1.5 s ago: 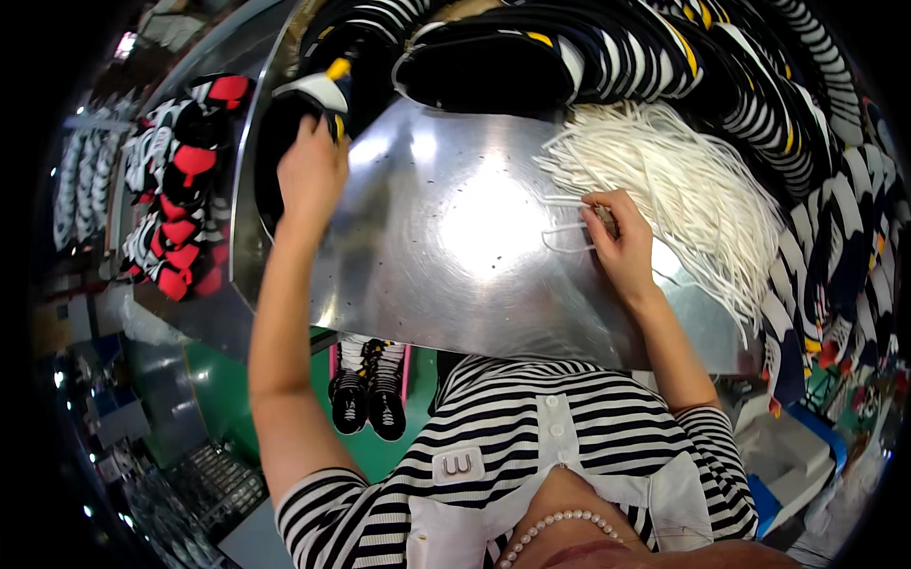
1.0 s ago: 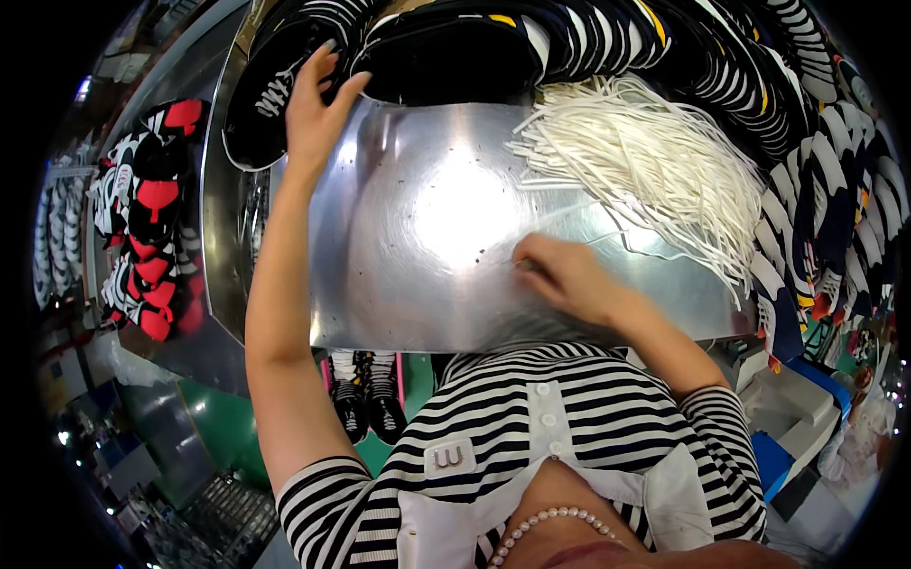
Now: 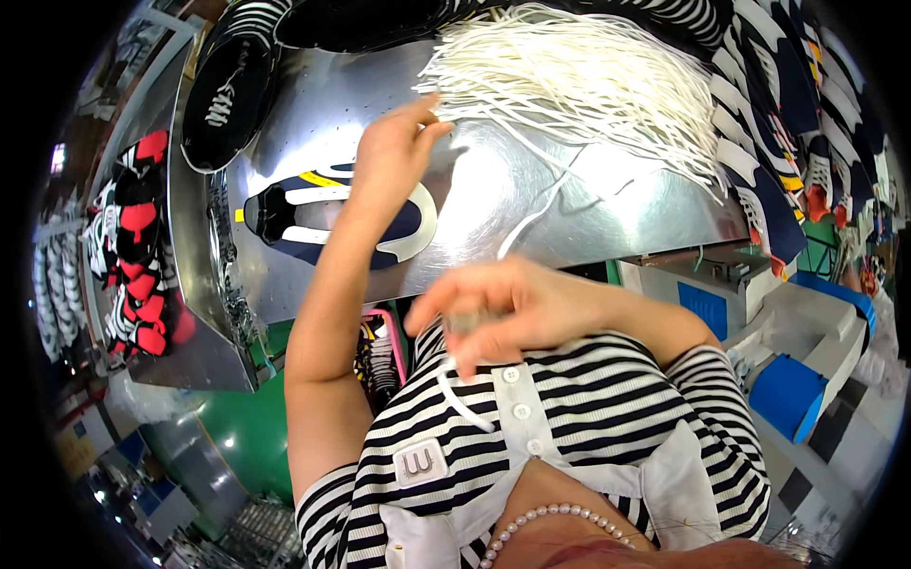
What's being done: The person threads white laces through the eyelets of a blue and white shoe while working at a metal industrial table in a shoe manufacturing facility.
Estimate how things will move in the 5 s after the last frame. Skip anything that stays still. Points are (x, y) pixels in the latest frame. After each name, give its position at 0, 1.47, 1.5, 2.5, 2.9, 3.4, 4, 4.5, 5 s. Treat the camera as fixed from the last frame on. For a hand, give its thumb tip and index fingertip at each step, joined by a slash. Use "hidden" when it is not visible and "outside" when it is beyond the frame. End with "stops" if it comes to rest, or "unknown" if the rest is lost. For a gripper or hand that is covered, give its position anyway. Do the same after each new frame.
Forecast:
navy and white shoe upper with black lining: (339, 216) (351, 193) (353, 195) (370, 221) (364, 206) (343, 204) (313, 184) (230, 193) (390, 210)
white shoelace: (512, 242) (414, 189) (416, 190) (537, 186) (421, 219) (403, 208) (401, 156) (386, 182) (460, 184)
small lacing hook tool: (470, 321) (446, 185) (448, 186) (476, 153) (487, 140) (454, 121) (445, 152) (544, 265) (472, 146)
left hand: (447, 130)/(440, 105) (391, 176)/(405, 171) (393, 178)/(403, 173) (416, 208)/(413, 187) (368, 186)/(396, 177) (379, 194)/(391, 199) (379, 198)/(363, 190) (236, 183)/(218, 180) (410, 225)/(402, 205)
right hand: (465, 359)/(420, 340) (423, 196)/(425, 200) (424, 197)/(426, 201) (429, 200)/(432, 168) (452, 169)/(461, 121) (409, 158)/(428, 129) (415, 166)/(421, 160) (538, 274)/(538, 267) (437, 162)/(430, 160)

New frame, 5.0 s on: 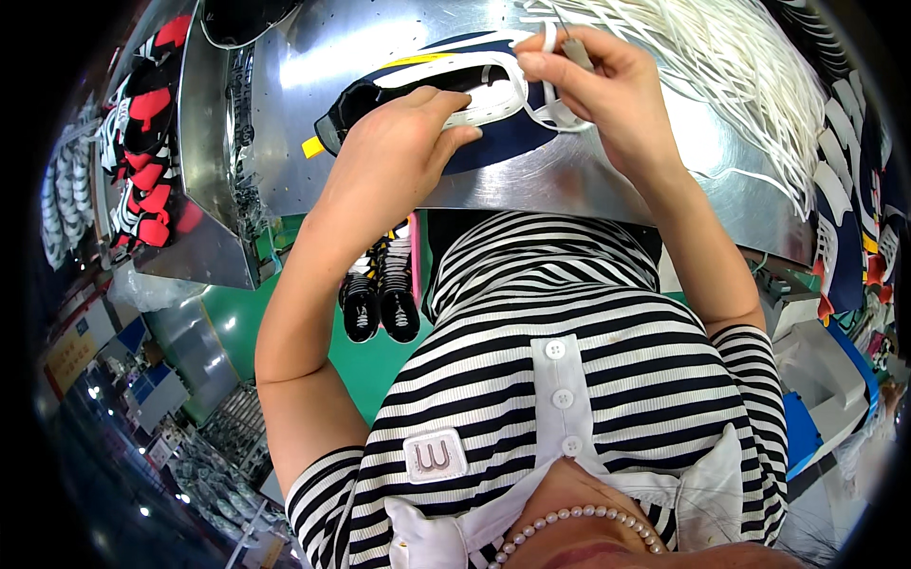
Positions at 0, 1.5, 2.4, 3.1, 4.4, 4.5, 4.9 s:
navy and white shoe upper with black lining: (455, 102) (471, 100) (453, 89) (438, 85) (498, 104) (503, 103) (482, 91)
white shoelace: (548, 92) (493, 61) (540, 135) (528, 151) (336, 131) (338, 121) (536, 104)
small lacing hook tool: (575, 53) (561, 124) (588, 24) hidden hidden hidden (627, 67)
left hand: (470, 128)/(462, 102) (515, 91)/(472, 100) (475, 157)/(501, 133) (501, 90)/(502, 94) (167, 213)/(168, 218) (174, 193)/(178, 191) (509, 56)/(507, 50)
right hand: (526, 59)/(514, 55) (538, 124)/(548, 116) (555, 31)/(555, 22) (538, 53)/(566, 34) (616, 78)/(622, 71) (615, 78)/(619, 75) (581, 61)/(569, 42)

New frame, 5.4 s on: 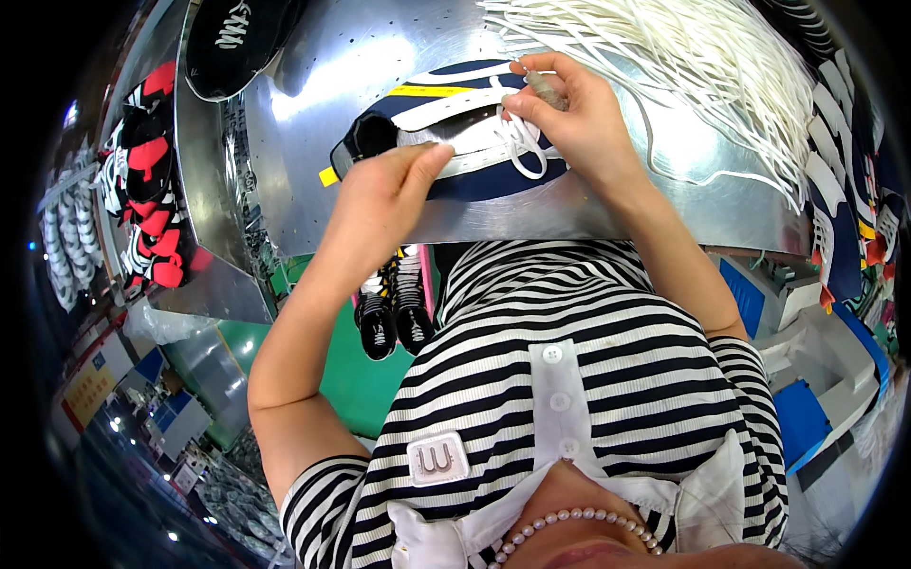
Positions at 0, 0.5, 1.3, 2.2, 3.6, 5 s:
navy and white shoe upper with black lining: (458, 134) (469, 149) (476, 151) (476, 146) (492, 134) (469, 162)
white shoelace: (518, 139) (528, 165) (527, 156) (469, 147) (488, 160) (504, 165)
small lacing hook tool: (545, 91) (530, 111) hidden hidden (509, 151) (521, 140)
left hand: (443, 148)/(435, 160) (496, 118)/(489, 121) (481, 134)/(486, 153) (420, 214)/(406, 200) (509, 188)/(501, 180) (479, 153)/(446, 120)
right hand: (510, 101)/(511, 73) (505, 125)/(513, 98) (549, 104)/(551, 103) (520, 61)/(529, 42) (503, 163)/(493, 146) (510, 152)/(516, 128)

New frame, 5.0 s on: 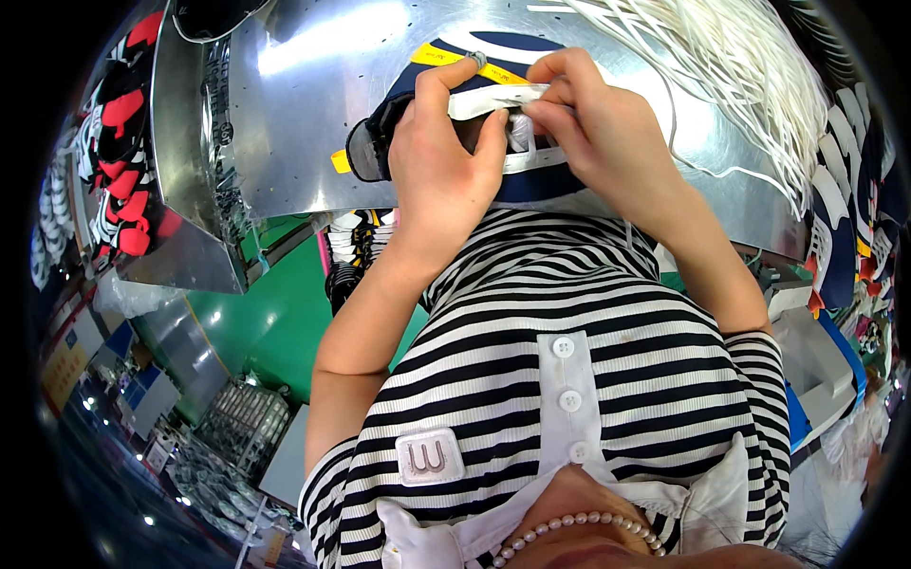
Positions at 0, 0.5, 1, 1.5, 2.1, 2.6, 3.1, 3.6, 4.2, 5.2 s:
navy and white shoe upper with black lining: (484, 119) (509, 116) (515, 81) (503, 23) (549, 22) (524, 73) (516, 74) (518, 73) (507, 91) (510, 80)
white shoelace: (521, 128) (563, 129) (570, 92) (554, 24) (609, 41) (579, 74) (570, 74) (576, 72) (576, 72) (538, 117)
small lacing hook tool: (548, 102) (631, 124) (619, 172) (607, 76) (646, 149) (638, 59) (634, 50) (625, 142) (584, 139) (554, 115)
left hand: (497, 112)/(466, 71) (482, 94)/(472, 59) (530, 122)/(515, 94) (545, 77)/(539, 49) (555, 78)/(573, 42) (545, 95)/(538, 74) (553, 106)/(533, 79) (552, 103)/(529, 80) (541, 136)/(517, 114) (527, 144)/(524, 138)
right hand: (534, 113)/(544, 89) (596, 139)/(621, 120) (588, 179)/(605, 174) (568, 72)/(571, 82) (639, 158)/(597, 166) (600, 53)/(592, 39) (586, 38)/(586, 27) (607, 138)/(615, 132) (570, 132)/(575, 127) (556, 124)/(544, 99)

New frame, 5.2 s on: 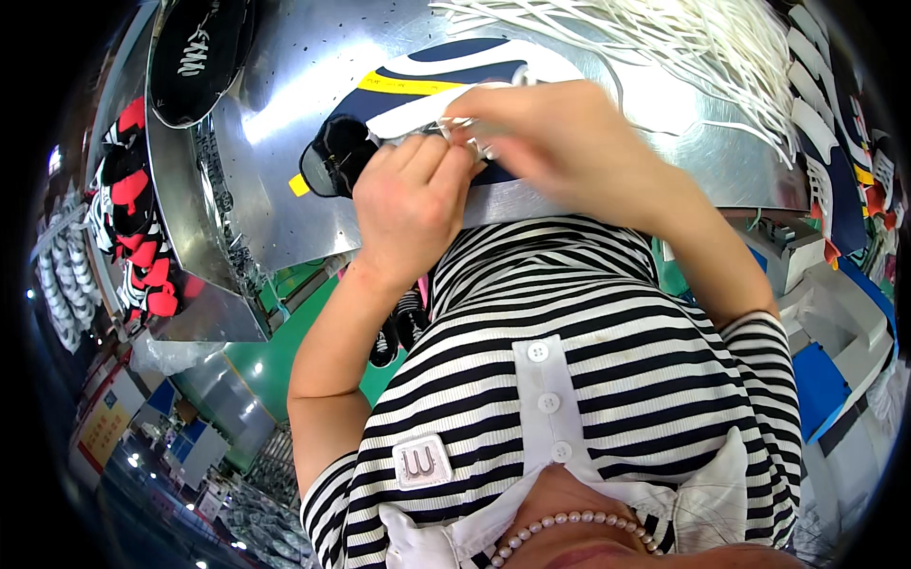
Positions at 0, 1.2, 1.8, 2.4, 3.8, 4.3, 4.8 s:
navy and white shoe upper with black lining: (441, 108) (450, 137) (407, 148) (414, 143) (423, 137) (421, 119) (422, 126)
white shoelace: (470, 137) (500, 139) (454, 125) (463, 135) (449, 138) (455, 111) (450, 115)
small lacing hook tool: (481, 131) hidden (474, 68) (504, 107) (481, 112) (568, 142) (501, 104)
left hand: (474, 163)/(467, 159) (472, 177)/(461, 164) (429, 112)/(412, 94) (449, 121)/(410, 94) (434, 124)/(411, 88) (422, 152)/(382, 112) (455, 153)/(429, 136)

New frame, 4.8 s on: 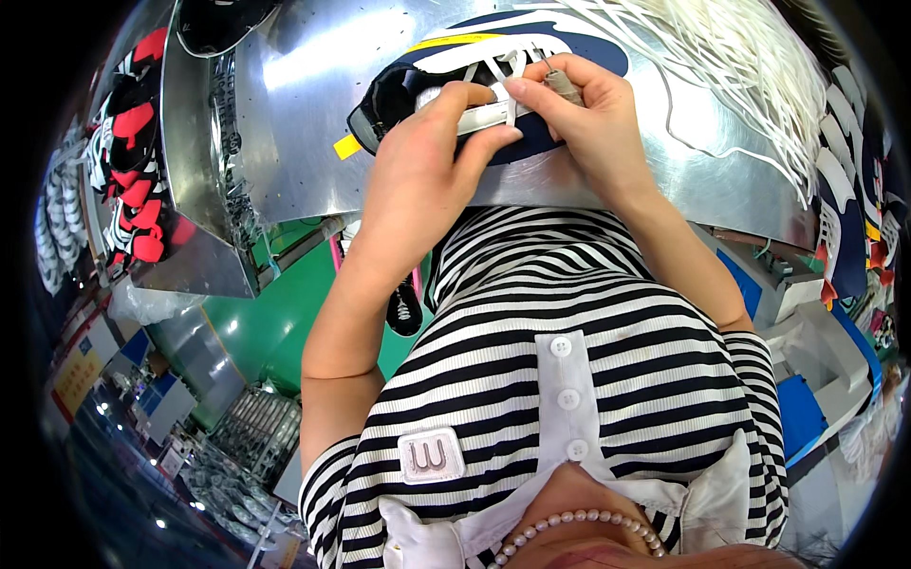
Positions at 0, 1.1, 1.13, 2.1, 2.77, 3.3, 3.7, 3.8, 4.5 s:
navy and white shoe upper with black lining: (484, 88) (484, 82) (486, 82) (467, 127) (220, 12) (228, 1) stops
navy and white shoe upper with black lining: hidden hidden hidden hidden outside outside (423, 74) (412, 75) (435, 80)
white shoelace: (510, 85) (524, 79) (524, 79) (512, 120) (219, 12) outside stops
white shoelace: hidden hidden hidden hidden (577, 21) (449, 250) (625, 163) (610, 183) (540, 112)
small lacing hook tool: (562, 87) (559, 137) (555, 133) (571, 94) (600, 26) (539, 198) (655, 134) (648, 135) (552, 41)
left hand: (505, 125)/(480, 103) (510, 148)/(501, 112) (511, 150)/(504, 114) (417, 198)/(365, 175) outside unknown
right hand: (512, 88)/(519, 96) (537, 131)/(544, 135) (532, 128)/(538, 133) (545, 88)/(549, 66) (586, 25)/(593, 19) (493, 226)/(476, 203) (628, 134)/(617, 132) (619, 133)/(607, 132) (515, 41)/(505, 43)

